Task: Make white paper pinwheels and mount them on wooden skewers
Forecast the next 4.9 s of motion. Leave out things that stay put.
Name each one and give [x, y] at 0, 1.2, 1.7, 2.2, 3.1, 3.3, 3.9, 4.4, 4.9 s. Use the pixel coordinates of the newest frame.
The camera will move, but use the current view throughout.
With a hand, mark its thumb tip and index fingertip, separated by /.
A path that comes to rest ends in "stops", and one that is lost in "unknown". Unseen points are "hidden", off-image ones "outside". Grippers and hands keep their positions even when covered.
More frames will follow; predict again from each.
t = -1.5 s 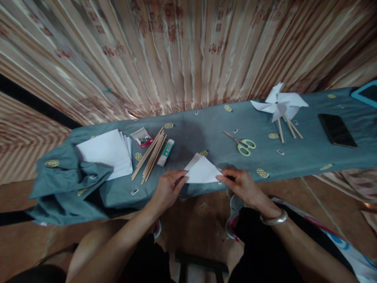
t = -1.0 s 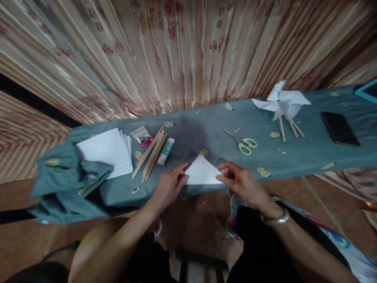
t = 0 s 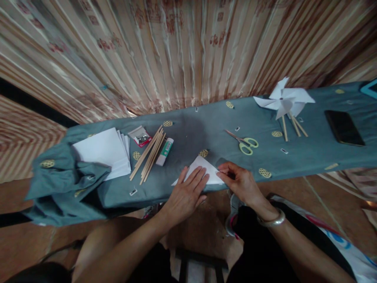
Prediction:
left hand: [206, 196]/[209, 177] [207, 196]/[209, 177] [208, 199]/[208, 177] [206, 198]/[207, 176] [172, 200]/[178, 184] [170, 201]/[177, 185] [177, 200]/[180, 181] [185, 199]/[192, 186] [171, 200]/[178, 187]
right hand: [219, 173]/[218, 170] [219, 172]/[217, 167] [210, 191]/[204, 186] [213, 197]/[204, 186] [235, 197]/[225, 185] [240, 197]/[229, 185] [208, 195]/[196, 183] [217, 196]/[203, 185] [243, 196]/[230, 182]

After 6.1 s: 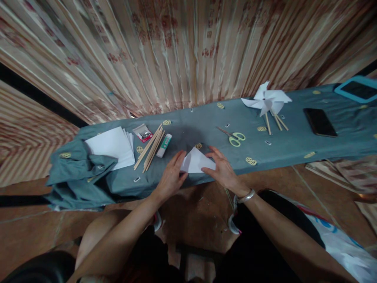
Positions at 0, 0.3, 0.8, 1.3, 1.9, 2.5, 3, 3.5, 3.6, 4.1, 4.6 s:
white paper square: [196, 162] [201, 149] [204, 148] [204, 158] [198, 146] [171, 122] [175, 122] [180, 129] [186, 133] [188, 144] [181, 126]
green-handled scissors: [232, 137] [232, 137] [232, 137] [232, 137] [230, 136] [208, 148] [194, 164] [209, 154] [205, 158] [198, 164] [199, 167]
left hand: [186, 173]/[186, 152] [191, 167]/[183, 145] [186, 148]/[178, 143] [196, 150]/[194, 150] [186, 138]/[183, 139] [160, 122]/[157, 122] [164, 123]/[161, 123] [169, 129]/[167, 129] [174, 133]/[173, 133] [178, 138]/[178, 138] [167, 127]/[166, 128]
right hand: [203, 168]/[204, 159] [213, 154]/[214, 155] [212, 162]/[211, 162] [214, 167]/[211, 154] [233, 140]/[232, 136] [211, 153]/[208, 151] [197, 167]/[187, 161] [205, 155]/[201, 158] [202, 158]/[198, 160] [194, 164]/[197, 175] [196, 171]/[191, 169]

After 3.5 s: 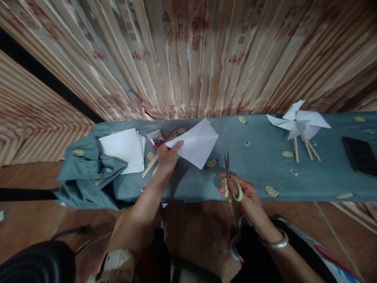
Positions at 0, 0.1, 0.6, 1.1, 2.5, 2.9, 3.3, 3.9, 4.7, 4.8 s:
white paper square: [197, 142] [204, 149] [204, 159] [201, 141] [208, 143] [207, 144] [211, 148] [211, 148] [215, 151] [216, 152]
green-handled scissors: [229, 179] [224, 184] [214, 187] [214, 191] [217, 185] [216, 185] [217, 185] [218, 183] stops
left hand: [186, 142]/[184, 140] [191, 146]/[189, 145] [194, 151]/[193, 151] [186, 141]/[183, 140] [192, 145]/[188, 142] [191, 144]/[187, 142] [194, 147]/[191, 145] [195, 149]/[192, 147] [198, 152]/[195, 150] [199, 153]/[196, 151]
right hand: [225, 180]/[217, 179] [221, 184]/[214, 181] [210, 188]/[210, 198] [211, 196]/[204, 189] [213, 193]/[207, 185] [211, 193]/[206, 186] [213, 191]/[207, 185] [212, 190]/[208, 185] [212, 189]/[214, 192] [212, 189]/[215, 193]

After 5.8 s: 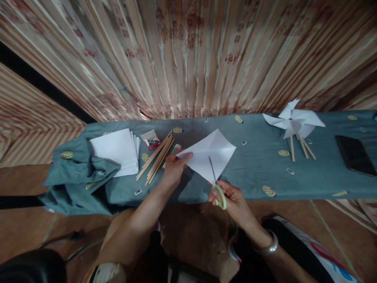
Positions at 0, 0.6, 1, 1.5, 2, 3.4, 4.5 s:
white paper square: [211, 153] [212, 154] [212, 154] [211, 155] [199, 149] [203, 152] [200, 143]
green-handled scissors: [216, 184] [215, 184] [215, 184] [215, 184] [234, 197] [231, 160] [212, 193]
left hand: [194, 154]/[191, 152] [194, 154]/[191, 152] [194, 154]/[192, 152] [195, 154]/[192, 152] [185, 149]/[182, 146] [210, 166]/[202, 156] [204, 159]/[194, 143]
right hand: [210, 191]/[212, 195] [210, 191]/[210, 195] [210, 191]/[212, 197] [210, 191]/[210, 195] [226, 204]/[224, 192] [217, 167]/[220, 161] [207, 203]/[204, 198]

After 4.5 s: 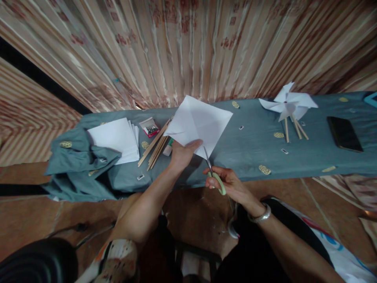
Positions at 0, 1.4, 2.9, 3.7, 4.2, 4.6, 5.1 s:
white paper square: [198, 126] [199, 127] [204, 131] [207, 133] [207, 134] stops
left hand: [203, 141]/[192, 127] [203, 141]/[193, 129] [205, 147]/[202, 142] [207, 149]/[204, 144] [208, 150]/[204, 146] stops

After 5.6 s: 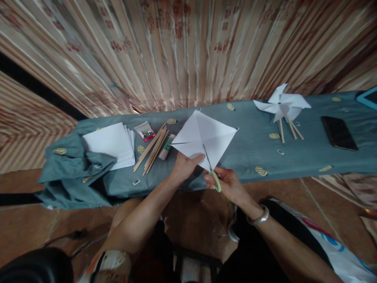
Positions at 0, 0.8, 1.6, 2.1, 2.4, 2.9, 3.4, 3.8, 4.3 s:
white paper square: [203, 138] [198, 137] [222, 137] [198, 127] [186, 119] [192, 123] stops
green-handled scissors: [212, 170] [242, 161] [248, 145] [224, 142] [214, 161] [211, 160] stops
left hand: [204, 155]/[201, 151] [196, 154]/[193, 146] [205, 148]/[206, 153] [202, 142]/[197, 138] [192, 135]/[188, 132] [196, 138]/[192, 136] stops
right hand: [203, 178]/[203, 177] [237, 165]/[230, 165] [232, 148]/[235, 146] [216, 144]/[212, 147] [211, 163]/[204, 166] [207, 166]/[203, 170] [207, 166]/[203, 170] stops

